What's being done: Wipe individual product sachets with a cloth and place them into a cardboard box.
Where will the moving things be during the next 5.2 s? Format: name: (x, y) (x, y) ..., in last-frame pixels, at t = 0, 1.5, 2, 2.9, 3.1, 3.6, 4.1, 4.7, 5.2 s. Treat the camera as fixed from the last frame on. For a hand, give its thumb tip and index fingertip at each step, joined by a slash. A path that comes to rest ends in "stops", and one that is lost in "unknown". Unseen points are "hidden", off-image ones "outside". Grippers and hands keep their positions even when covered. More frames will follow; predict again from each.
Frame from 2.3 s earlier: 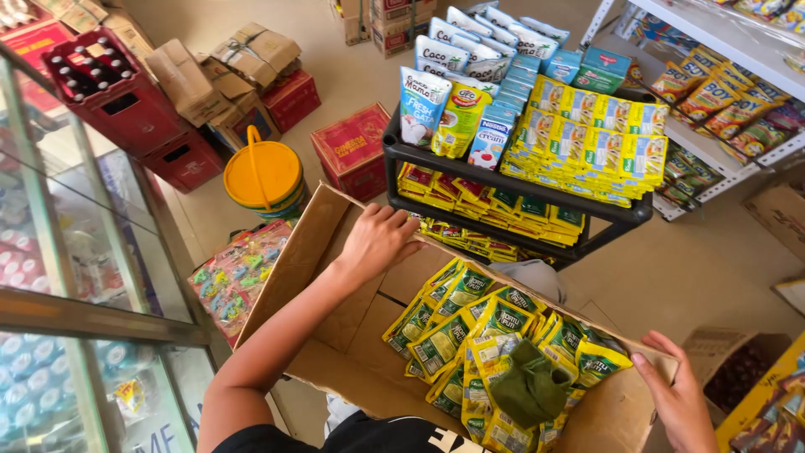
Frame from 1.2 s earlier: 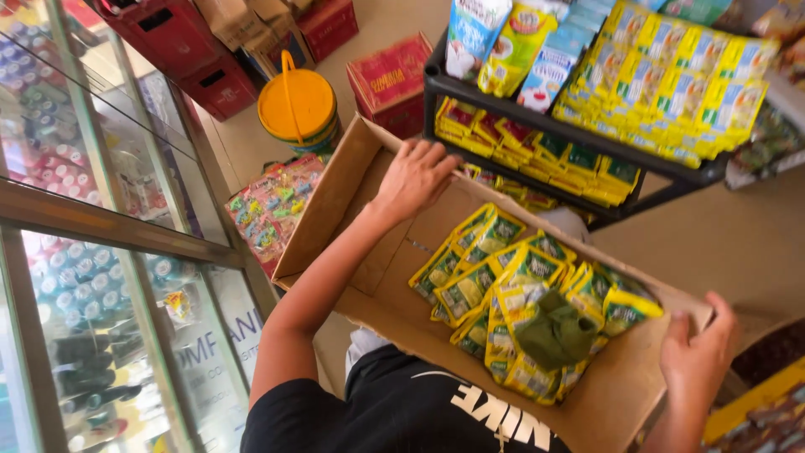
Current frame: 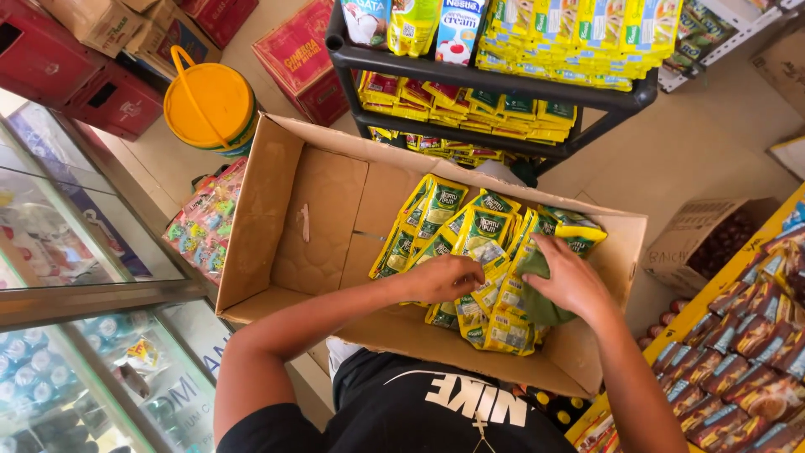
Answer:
green cloth: (543, 289) (549, 283) (558, 281) (526, 236) (496, 286) (481, 272) (428, 247) (436, 258) (435, 264)
folded strip of green and yellow Datu Puti sachets: (493, 279) (441, 286) (469, 291) (393, 242) (420, 264) (421, 257) (416, 260) stops
left hand: (474, 283)/(479, 283) (428, 272)/(426, 270) (429, 307)/(460, 276) (378, 233)/(381, 184) (411, 249)/(417, 199) (440, 287)/(452, 286) (396, 255)/(454, 237) (389, 248)/(457, 252) (396, 252)/(464, 258)
right hand: (528, 278)/(533, 236) (529, 273)/(490, 237) (550, 269)/(498, 230) (508, 243)/(503, 193) (472, 293)/(451, 241) (460, 277)/(460, 252) (414, 300)/(409, 266) (415, 282)/(419, 270) (421, 276)/(423, 266)

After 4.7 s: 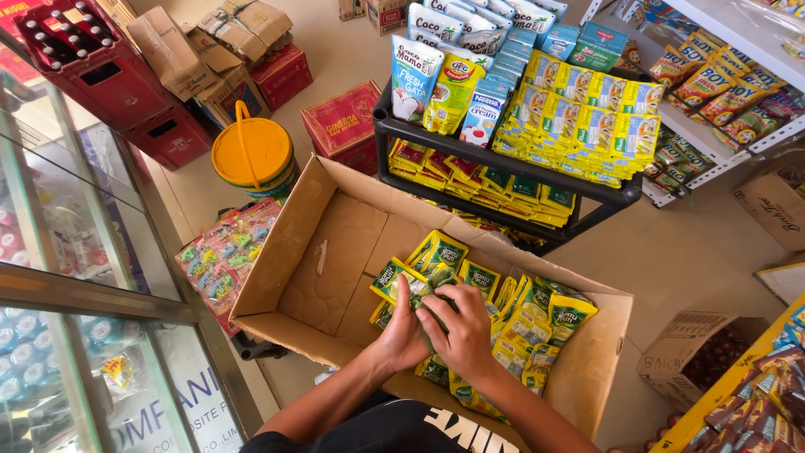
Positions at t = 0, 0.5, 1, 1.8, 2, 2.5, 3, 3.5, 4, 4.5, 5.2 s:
green cloth: (434, 308) (433, 315) (433, 316) (498, 304) (517, 327) (504, 343) (534, 338) (477, 309) (448, 291) (462, 299) (429, 325)
folded strip of green and yellow Datu Puti sachets: (421, 297) (421, 297) (421, 299) (453, 312) (444, 306) (451, 298) (475, 310) (456, 329) (438, 298) (448, 310) (423, 315)
left hand: (398, 278)/(459, 293) (405, 282)/(465, 299) (406, 284)/(464, 299) (403, 267)/(458, 274) (430, 279)/(450, 266) (426, 275)/(445, 271) (449, 327)/(453, 309) (465, 308)/(465, 294) (432, 259)/(465, 279) (422, 271)/(465, 278) (409, 267)/(461, 293)
right hand: (419, 309)/(424, 298) (425, 305)/(428, 295) (423, 305)/(427, 297) (478, 280)/(479, 267) (482, 308)/(463, 277) (478, 335)/(460, 285) (509, 320)/(502, 305) (469, 290)/(475, 267) (449, 285)/(447, 276) (460, 279)/(464, 275) (423, 307)/(428, 304)

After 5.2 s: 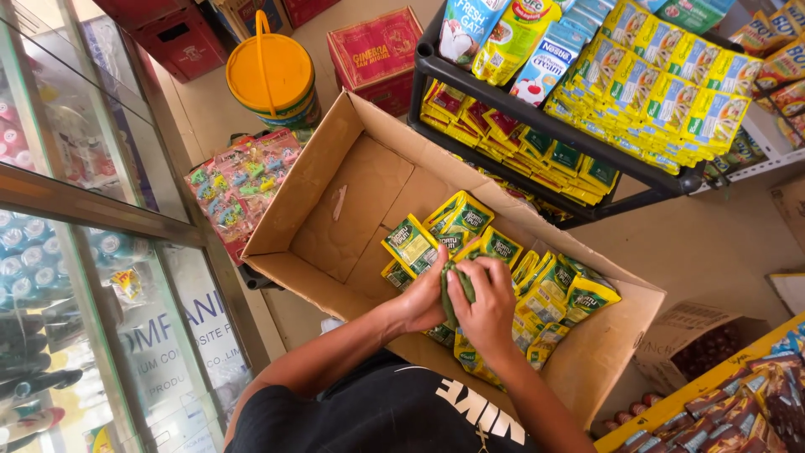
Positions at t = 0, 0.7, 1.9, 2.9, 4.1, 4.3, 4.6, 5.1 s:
large open cardboard box: (449, 268) (449, 268) (449, 268) (449, 268) (449, 268) (470, 294) (458, 294) (480, 303)
green cloth: (454, 289) (483, 265) (518, 255) (463, 274) (641, 324) (632, 324) (625, 345) (635, 351)
folded strip of green and yellow Datu Puti sachets: (453, 279) (466, 282) (460, 245) (461, 240) (446, 242) (457, 249) (456, 258) (481, 260)
left hand: (445, 228)/(494, 262) (457, 226)/(481, 247) (450, 240)/(478, 248) (452, 241)/(486, 253) (426, 234)/(458, 236) (442, 247)/(468, 243) (439, 251)/(462, 249) (465, 265)/(491, 261)
right hand: (451, 271)/(455, 268) (479, 241)/(484, 241) (524, 235)/(530, 233) (456, 256)/(463, 252) (622, 304)/(662, 267) (630, 295)/(641, 291) (631, 319)/(641, 305) (638, 320)/(647, 301)

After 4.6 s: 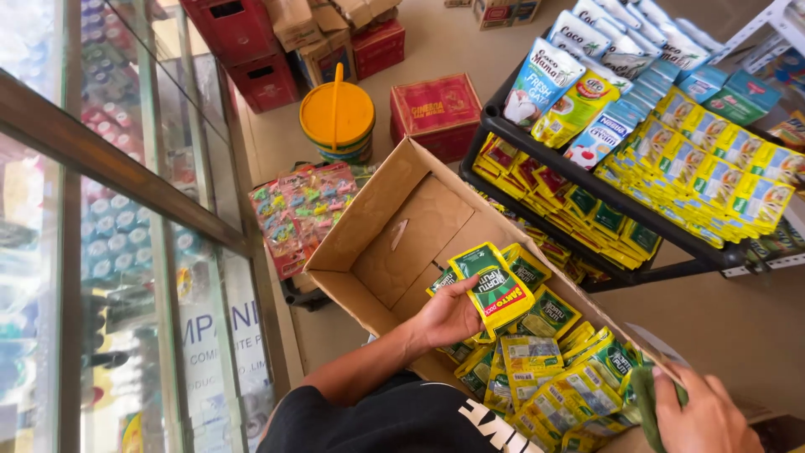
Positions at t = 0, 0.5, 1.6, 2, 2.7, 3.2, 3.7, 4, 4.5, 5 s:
large open cardboard box: (497, 315) (500, 320) (513, 308) stops
green cloth: (652, 403) (663, 408) (547, 362) (563, 344) (540, 303) (593, 347) (547, 352) (547, 330) (534, 349) hidden
folded strip of green and yellow Datu Puti sachets: (492, 287) (516, 292) (516, 292) (546, 298) (517, 289) (528, 288) (528, 297) (521, 292) (514, 309) (520, 334)
left hand: (477, 278)/(499, 279) (501, 294)/(525, 295) (506, 296)/(521, 291) (534, 328)/(547, 311) (506, 332)/(534, 321) (516, 308)/(527, 312) (511, 303)/(502, 299) (511, 302)/(505, 303) (516, 325)/(523, 276) (507, 351)/(546, 316)
right hand: (660, 377)/(671, 366) (668, 377)/(678, 360) (541, 342)/(541, 312) (554, 313)/(558, 304) (533, 289)/(540, 284) (583, 313)/(593, 293) (545, 319)/(545, 311) (541, 312)/(560, 288) (532, 320)/(531, 315) (525, 332)/(523, 333)

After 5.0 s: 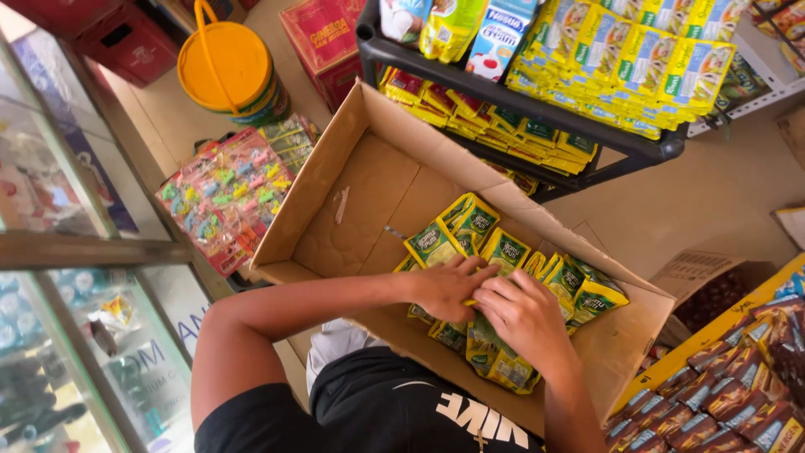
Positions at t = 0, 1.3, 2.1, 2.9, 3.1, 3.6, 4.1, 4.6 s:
green cloth: hidden (459, 266) (467, 248) (473, 247) (468, 253) stops
folded strip of green and yellow Datu Puti sachets: (475, 296) (451, 276) (449, 254) (458, 246) (455, 249) stops
left hand: (468, 313)/(500, 264) (460, 250)/(481, 257) (452, 210)/(466, 199) (459, 217)/(473, 197) (459, 215)/(472, 197) (457, 207)/(464, 193) stops
right hand: (478, 297)/(476, 298) (463, 249)/(464, 241) (469, 229)/(473, 223) (481, 234)/(486, 221) (476, 244)/(480, 230) (467, 238)/(470, 224) stops

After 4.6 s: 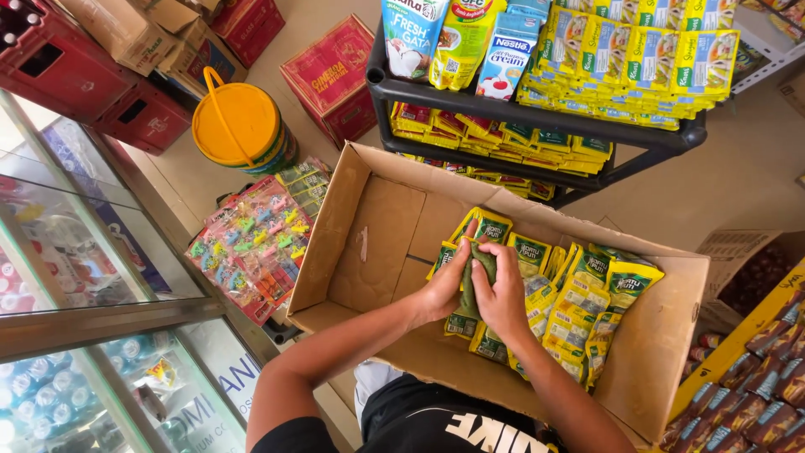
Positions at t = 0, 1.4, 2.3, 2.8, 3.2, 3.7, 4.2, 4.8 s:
green cloth: (478, 274) (528, 264) (512, 293) (528, 308) (542, 310) (528, 294) (519, 294) (548, 270)
folded strip of green and yellow Datu Puti sachets: (465, 271) (474, 249) (452, 244) (459, 260) (488, 275) (497, 251) (498, 254) (477, 247)
left hand: (462, 237)/(469, 218) (440, 212)/(470, 193) (423, 197)/(464, 187) (432, 209)/(468, 206) (461, 242)/(473, 212) (488, 275)/(492, 241) (483, 266)/(479, 248) (473, 258)/(474, 251)
right hand: (478, 261)/(479, 247) (521, 252)/(524, 217) (495, 278)/(488, 243) (510, 293)/(504, 283) (537, 279)/(531, 272) (527, 273)/(520, 248) (522, 273)/(515, 260) (555, 255)/(565, 238)

